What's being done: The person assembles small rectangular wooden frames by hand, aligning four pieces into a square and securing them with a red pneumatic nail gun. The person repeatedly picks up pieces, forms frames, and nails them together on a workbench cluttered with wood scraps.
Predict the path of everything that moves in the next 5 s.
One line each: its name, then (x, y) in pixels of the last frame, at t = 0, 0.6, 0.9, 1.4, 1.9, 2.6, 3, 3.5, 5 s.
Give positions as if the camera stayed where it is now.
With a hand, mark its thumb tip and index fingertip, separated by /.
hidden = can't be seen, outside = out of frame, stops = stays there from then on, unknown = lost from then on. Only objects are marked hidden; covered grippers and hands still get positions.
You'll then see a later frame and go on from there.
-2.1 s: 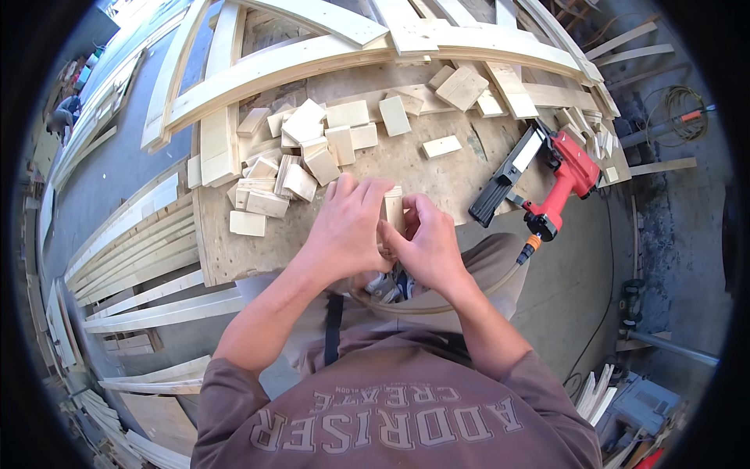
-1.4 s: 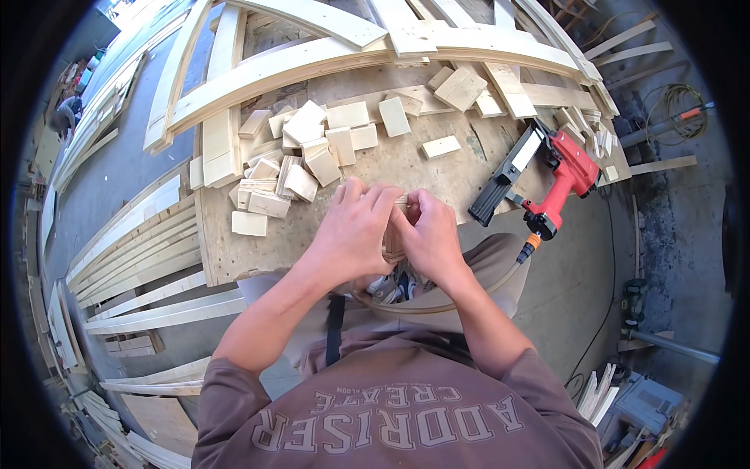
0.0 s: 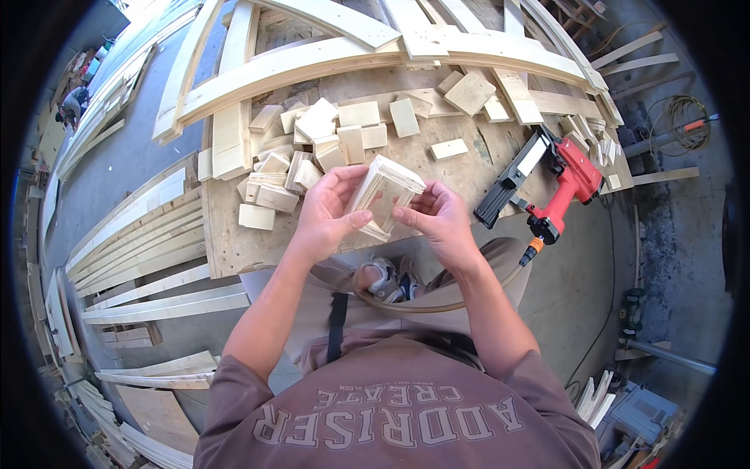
left hand: (375, 213)/(366, 166) (371, 209)/(368, 164) (375, 215)/(374, 169) (378, 212)/(371, 170) (377, 209)/(380, 169) (375, 212)/(392, 163) (377, 212)/(379, 174) (377, 212)/(381, 177) (386, 213)/(388, 180)
right hand: (396, 204)/(402, 190) (381, 217)/(411, 167) (380, 219)/(417, 163) (387, 223)/(415, 168) (381, 226)/(409, 171) (390, 215)/(394, 180) (392, 216)/(396, 180) (391, 215)/(397, 174) (399, 213)/(410, 165)

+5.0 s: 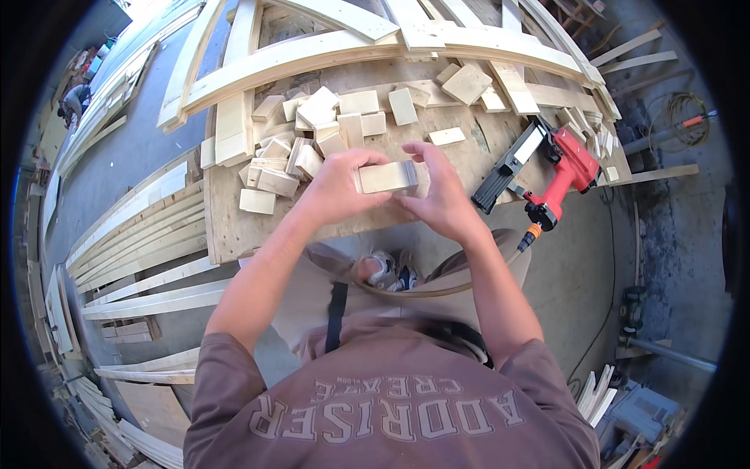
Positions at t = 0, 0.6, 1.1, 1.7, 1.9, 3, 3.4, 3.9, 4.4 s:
left hand: (384, 198)/(385, 166) (383, 183)/(381, 169) (377, 187)/(373, 166) (372, 201)/(375, 164) (378, 206)/(380, 163) (376, 203)/(382, 164) (375, 201)/(385, 161) (374, 202)/(385, 160) (361, 174)/(364, 143)
right hand: (397, 198)/(407, 151) (399, 193)/(401, 184) (393, 189)/(395, 171) (389, 200)/(390, 173) (386, 203)/(388, 174) (389, 208)/(388, 177) (388, 208)/(387, 177) (390, 212)/(388, 177) (392, 209)/(409, 162)

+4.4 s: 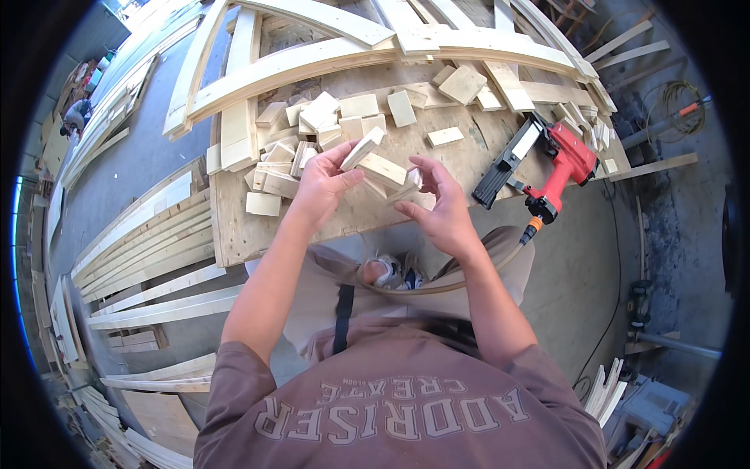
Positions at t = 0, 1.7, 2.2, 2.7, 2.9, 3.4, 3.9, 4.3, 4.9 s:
small four-piece wooden frame: (382, 171) (393, 193) (393, 192) (392, 192) (398, 193) (392, 194) (397, 191) stops
left hand: (363, 174)/(365, 144) outside/(112, 419) unknown
right hand: (395, 207)/(409, 161) (399, 212)/(409, 186) (402, 212)/(410, 186) (406, 209)/(409, 183) (407, 210)/(414, 182) (406, 209)/(407, 178) (409, 204)/(403, 172) (404, 211)/(395, 177) (411, 211)/(401, 177)

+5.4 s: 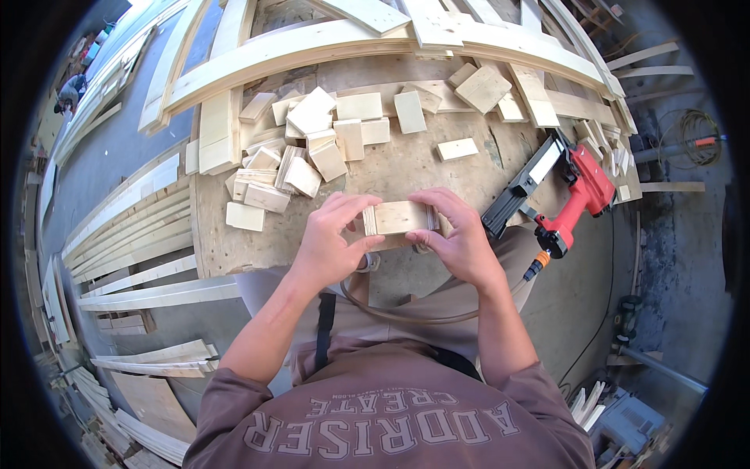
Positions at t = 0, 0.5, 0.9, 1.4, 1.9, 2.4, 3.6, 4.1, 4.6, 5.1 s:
small four-piece wooden frame: (401, 219) (400, 219) (401, 217) (399, 220) (400, 222) (399, 222) (399, 235) stops
left hand: (378, 239)/(380, 202) (378, 239)/(380, 196) (380, 237)/(382, 197) (375, 236)/(381, 199) (377, 235)/(383, 200) (397, 256)/(352, 184) (406, 266)/(393, 198) (408, 265)/(397, 200) stops
right hand: (410, 236)/(414, 197) (411, 235)/(414, 198) (411, 237)/(415, 200) (414, 243)/(420, 204) (414, 246)/(421, 201) (416, 245)/(420, 207) (406, 222)/(397, 233) (407, 221)/(402, 233) stops

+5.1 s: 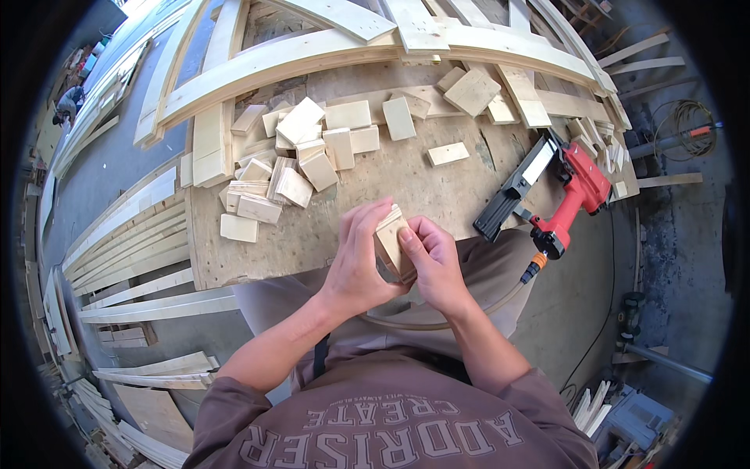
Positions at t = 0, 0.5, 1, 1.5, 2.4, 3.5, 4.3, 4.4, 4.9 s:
small four-piece wooden frame: (395, 244) (394, 245) (394, 246) (387, 231) (388, 226) (389, 227) (397, 234) (395, 233) (384, 233)
right hand: (402, 228)/(395, 239) (402, 231)/(396, 241) (403, 231)/(395, 241) (414, 226)/(413, 215) (387, 261)/(405, 225) (381, 255)/(406, 228) (379, 230)/(403, 199) (379, 227)/(403, 202) (397, 270)/(414, 190)

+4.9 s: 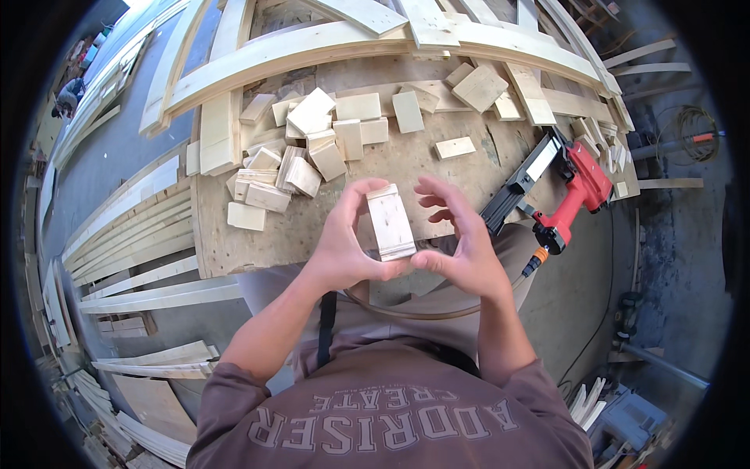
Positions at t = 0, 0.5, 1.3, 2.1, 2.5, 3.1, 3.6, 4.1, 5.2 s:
small four-piece wooden frame: (391, 223) (396, 238) (394, 218) (409, 208) (422, 214) (418, 201) (417, 198) (415, 203) (423, 196)
red pneumatic nail gun: (561, 190) (561, 190) (561, 190) (561, 190) (561, 190) (561, 190) (561, 190) (561, 190) (576, 254)
left hand: (403, 265)/(383, 186) (396, 281)/(394, 194) (413, 251)/(347, 199) (394, 205)/(396, 182) (408, 212)/(410, 185) (405, 195)/(409, 164) (406, 197)/(424, 195) (403, 193)/(407, 165) (422, 185)/(422, 166)
right hand: (405, 259)/(421, 182) (399, 281)/(402, 194) (430, 220)/(399, 207) (435, 216)/(407, 236) (446, 227)/(419, 245) (424, 227)/(443, 205) (413, 230)/(434, 202) (575, 206)/(581, 216) (598, 273)/(592, 252)

